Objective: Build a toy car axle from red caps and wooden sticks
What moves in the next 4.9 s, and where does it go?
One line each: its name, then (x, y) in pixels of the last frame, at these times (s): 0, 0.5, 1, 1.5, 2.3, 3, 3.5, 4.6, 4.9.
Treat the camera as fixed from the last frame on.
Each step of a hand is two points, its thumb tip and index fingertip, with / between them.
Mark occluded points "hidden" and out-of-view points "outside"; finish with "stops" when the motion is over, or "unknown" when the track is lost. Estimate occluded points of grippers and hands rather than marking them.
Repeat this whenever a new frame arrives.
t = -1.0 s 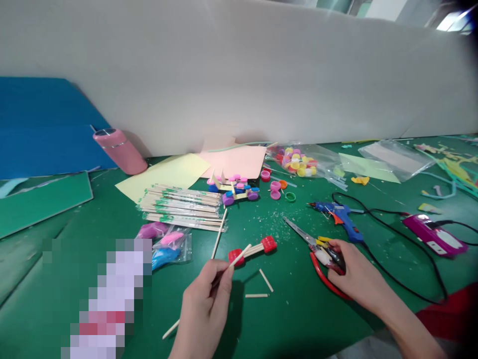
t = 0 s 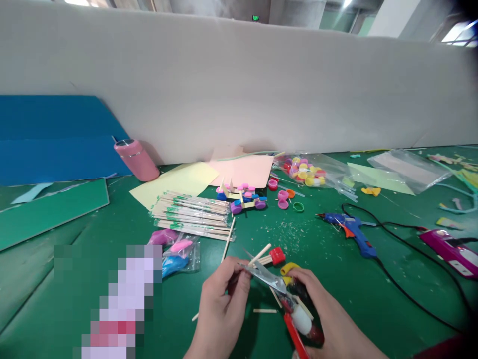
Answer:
scissors with red and yellow handles: (291, 304) (292, 308) (298, 320) (299, 328) (293, 320) (290, 319) (294, 324) stops
long wooden stick: (233, 281) (235, 284) (234, 293) (236, 300) (233, 299) (228, 299) (231, 302) (228, 305) (227, 304)
left hand: (249, 274)/(254, 279) (252, 277)/(258, 287) (253, 287)/(259, 303) (255, 289)/(263, 306) (250, 286)/(255, 293) (248, 285)/(251, 300) (251, 289)/(253, 301) (248, 290)/(253, 301) (249, 282)/(252, 300)
right hand: (297, 349)/(287, 274) (295, 333)/(285, 277) (298, 342)/(289, 313) (299, 342)/(287, 293) (292, 328)/(284, 315) (288, 328)/(279, 309) (293, 337)/(282, 312) (291, 338)/(280, 311) (290, 330)/(280, 316)

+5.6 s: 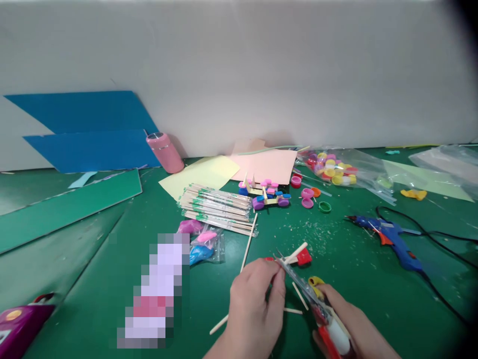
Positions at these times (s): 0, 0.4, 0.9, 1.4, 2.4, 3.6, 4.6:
scissors with red and yellow handles: (323, 313) (326, 318) (331, 324) (331, 326) (327, 320) stops
long wooden stick: (261, 286) (261, 294) (267, 298) stops
left hand: (278, 271)/(287, 283) (282, 272)/(286, 290) (289, 274)/(288, 294) (291, 278)/(288, 294) (289, 276)/(286, 294) (290, 276)/(286, 286) (290, 277)/(283, 293)
right hand: (317, 326)/(307, 304) (316, 335)/(308, 308) (319, 333)/(312, 312) (329, 344)/(317, 309) (327, 330)/(323, 318) (325, 329)/(321, 318) (324, 333)/(320, 323)

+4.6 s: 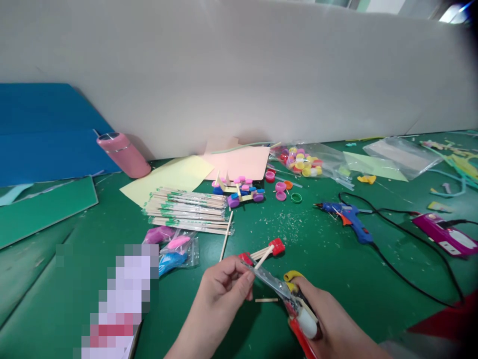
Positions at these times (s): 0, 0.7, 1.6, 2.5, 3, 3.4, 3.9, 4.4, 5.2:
scissors with red and yellow handles: (295, 306) (299, 301) (325, 257) stops
long wooden stick: (234, 296) (231, 295) (220, 306) (219, 317) (219, 318) (217, 316) (212, 315) (212, 313) (227, 330)
short wooden stick piece: hidden hidden hidden hidden hidden hidden (284, 287) (274, 282) (262, 287)
left hand: (258, 271)/(253, 288) (246, 264)/(243, 285) (258, 294)/(263, 305) (253, 305)/(264, 297) (252, 305)/(263, 298) (252, 301)/(262, 299) (251, 291)/(258, 301) (248, 288)/(256, 292) (264, 291)/(266, 312)
right hand: (295, 318)/(292, 309) (296, 318)/(292, 297) (274, 291)/(268, 289) (273, 293)/(269, 301) (273, 293)/(267, 299) (270, 295)/(269, 308) (280, 283)/(276, 306) (272, 281)/(263, 290) (264, 286)/(255, 287)

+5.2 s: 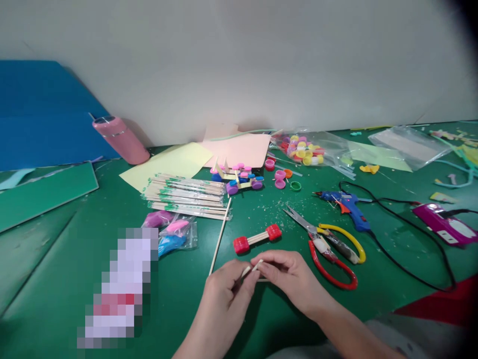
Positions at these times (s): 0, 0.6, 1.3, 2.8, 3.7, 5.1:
scissors with red and yellow handles: (319, 240) (318, 239) (306, 257) (279, 287) (282, 295) (287, 294)
long wooden stick: (220, 304) (217, 293) (216, 285) (204, 294) (207, 296) (209, 300)
short wooden stick piece: (255, 267) (245, 253) (237, 247) (229, 250) (235, 259) (235, 260)
left hand: (257, 271)/(258, 290) (249, 254)/(250, 274) (244, 245)/(248, 249) (232, 256)/(241, 248) (236, 262)/(244, 270) (241, 261)/(247, 267)
right hand: (257, 266)/(249, 267) (336, 260)/(334, 236) (301, 289)/(293, 254) (284, 312)/(268, 265) (275, 315)/(271, 280) (272, 315)/(270, 282)

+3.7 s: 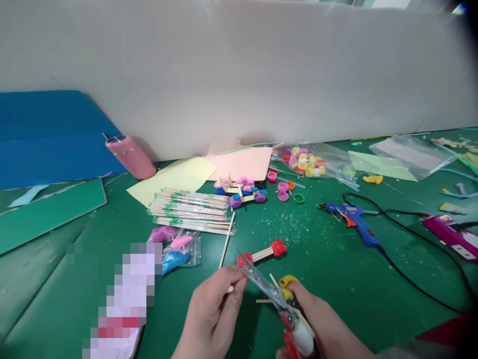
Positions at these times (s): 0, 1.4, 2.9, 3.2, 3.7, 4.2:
scissors with red and yellow handles: (291, 319) (296, 319) (294, 321) (297, 324) (301, 284) (303, 274)
long wooden stick: (213, 321) (215, 327) (216, 329) (219, 332) (233, 326) (233, 328)
short wooden stick piece: (240, 280) (241, 281) (241, 282) (242, 285) (253, 279) (260, 285)
left hand: (242, 283)/(250, 292) (247, 282)/(253, 288) (243, 286)/(251, 288) (244, 289)/(255, 289) (259, 274)/(262, 289) (266, 284)/(273, 295)
right hand: (284, 342)/(278, 301) (280, 343)/(277, 304) (278, 340)/(279, 315) (282, 353)/(282, 318) (282, 301)/(288, 294) (282, 287)/(287, 279)

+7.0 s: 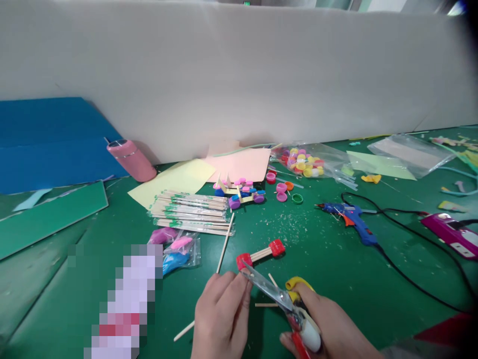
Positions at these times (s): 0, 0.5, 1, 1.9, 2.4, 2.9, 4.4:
scissors with red and yellow handles: (299, 318) (299, 320) (301, 315) (327, 254) stops
long wooden stick: (211, 308) (215, 313) (216, 308) (216, 325) (201, 295) stops
short wooden stick piece: hidden hidden hidden (267, 286) (267, 286) (267, 286) (276, 280)
left hand: (244, 287)/(253, 301) (249, 294)/(261, 282) (249, 288)/(254, 309) (232, 270)/(236, 280) (230, 259)/(231, 267) (251, 279)/(257, 272) (256, 286)/(260, 287)
right hand: (292, 338)/(290, 310) (287, 335)/(287, 311) (292, 341)/(295, 313) (337, 266)/(339, 250) (275, 282)/(272, 281) (278, 279)/(277, 289) (282, 279)/(277, 278)

